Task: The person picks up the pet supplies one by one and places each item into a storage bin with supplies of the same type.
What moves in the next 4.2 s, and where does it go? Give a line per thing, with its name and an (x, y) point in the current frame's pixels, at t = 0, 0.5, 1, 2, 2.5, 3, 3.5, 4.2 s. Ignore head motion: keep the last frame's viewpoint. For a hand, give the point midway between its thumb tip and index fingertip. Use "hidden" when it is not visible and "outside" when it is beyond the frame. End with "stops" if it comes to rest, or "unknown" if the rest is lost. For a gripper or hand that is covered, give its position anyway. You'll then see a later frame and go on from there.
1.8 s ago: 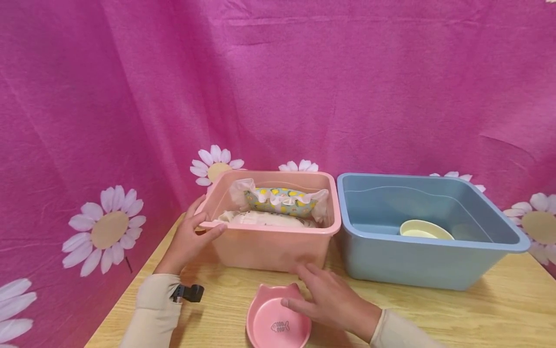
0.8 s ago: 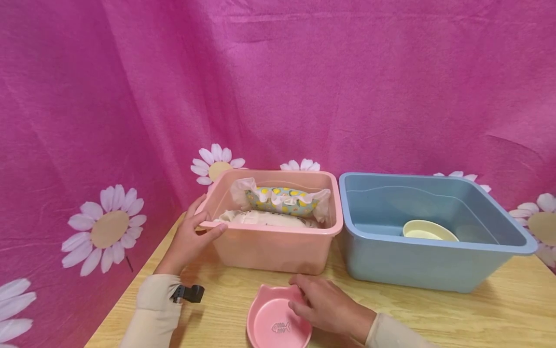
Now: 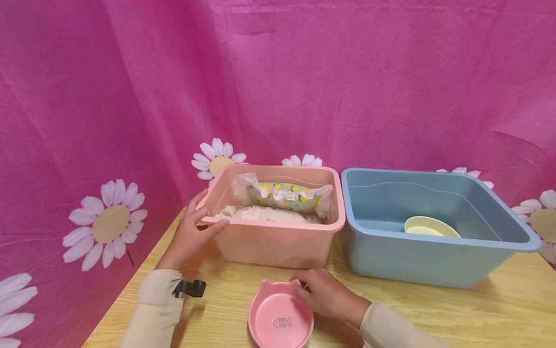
pink cat-ear pet bowl: (281, 317) (280, 318) (282, 317) (300, 313) (304, 308) (305, 309) (305, 303) (313, 285)
right hand: (294, 284) (294, 283) (294, 281) (309, 276) (313, 268) (314, 267) (316, 261) (325, 243)

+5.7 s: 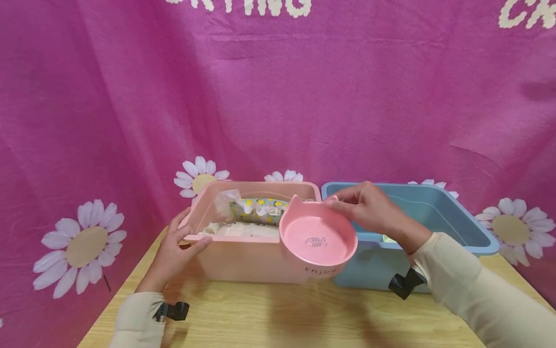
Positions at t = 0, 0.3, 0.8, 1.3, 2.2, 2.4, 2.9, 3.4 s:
pink cat-ear pet bowl: (317, 239) (325, 228) (334, 217) (342, 207) (350, 196) (353, 195) stops
right hand: (327, 205) (336, 196) (343, 189) (351, 183) (358, 172) (363, 174) stops

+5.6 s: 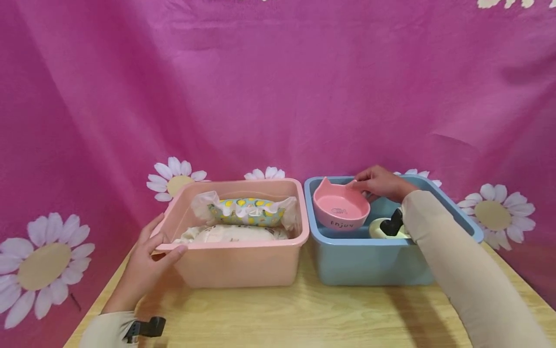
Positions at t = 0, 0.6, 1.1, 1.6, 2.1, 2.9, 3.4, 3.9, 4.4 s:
pink cat-ear pet bowl: (341, 206) (340, 210) (341, 212) (341, 218) (341, 223) (341, 226) stops
right hand: (348, 187) (349, 190) (350, 193) (349, 198) (349, 203) (350, 209) (351, 211) (353, 215) (354, 216)

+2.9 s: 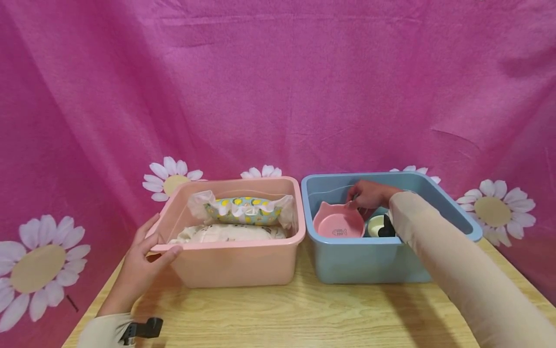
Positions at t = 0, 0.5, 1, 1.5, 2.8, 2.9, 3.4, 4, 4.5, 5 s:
right hand: (348, 207) (348, 210) (351, 213) (352, 214) (355, 215) stops

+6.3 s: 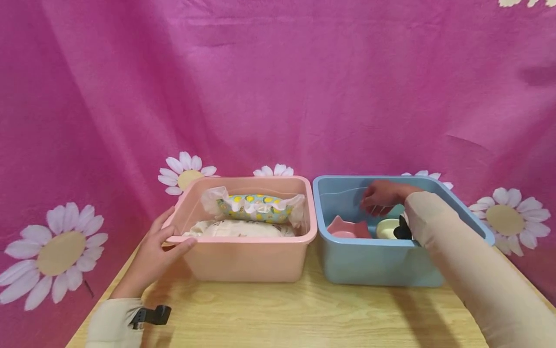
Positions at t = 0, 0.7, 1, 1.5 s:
right hand: (363, 207) (365, 195) stops

